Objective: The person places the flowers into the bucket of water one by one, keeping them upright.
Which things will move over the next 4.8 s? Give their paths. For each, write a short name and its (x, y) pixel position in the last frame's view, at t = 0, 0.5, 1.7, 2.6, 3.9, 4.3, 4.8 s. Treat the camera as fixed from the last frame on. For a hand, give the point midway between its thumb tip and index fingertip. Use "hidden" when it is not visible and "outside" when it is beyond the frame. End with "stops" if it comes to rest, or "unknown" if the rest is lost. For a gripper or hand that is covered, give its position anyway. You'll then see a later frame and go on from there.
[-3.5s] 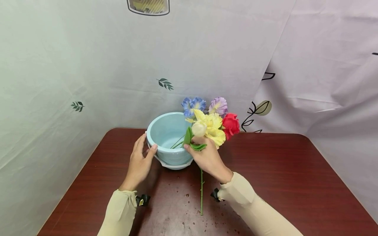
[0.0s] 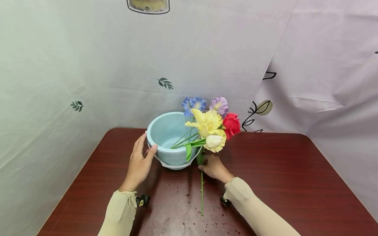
blue rose with long stem: (202, 173) (202, 173) (209, 172) (216, 170) (232, 150) (239, 142) (247, 135)
right hand: (199, 168) (197, 168) (207, 166) (213, 166) (231, 147) (235, 142) (242, 137)

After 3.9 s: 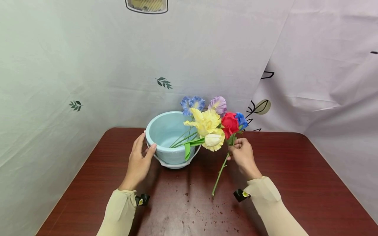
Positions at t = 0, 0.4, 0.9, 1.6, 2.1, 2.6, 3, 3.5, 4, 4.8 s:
blue rose with long stem: (230, 148) (236, 139) (243, 132) (251, 122) (251, 115) (248, 111) (246, 108) (246, 111) (230, 122) (197, 125)
right hand: (230, 147) (233, 141) (240, 136) (244, 129) (237, 126) (225, 126) (220, 122) (214, 121) (199, 126) (182, 130)

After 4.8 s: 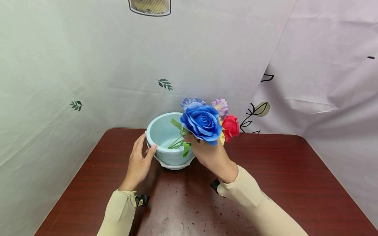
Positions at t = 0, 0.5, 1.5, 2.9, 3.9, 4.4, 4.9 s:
blue rose with long stem: (198, 125) (182, 130) (171, 146) (159, 149) stops
right hand: (184, 131) (175, 136) (172, 147) (167, 152) (180, 130) (207, 120) (229, 123)

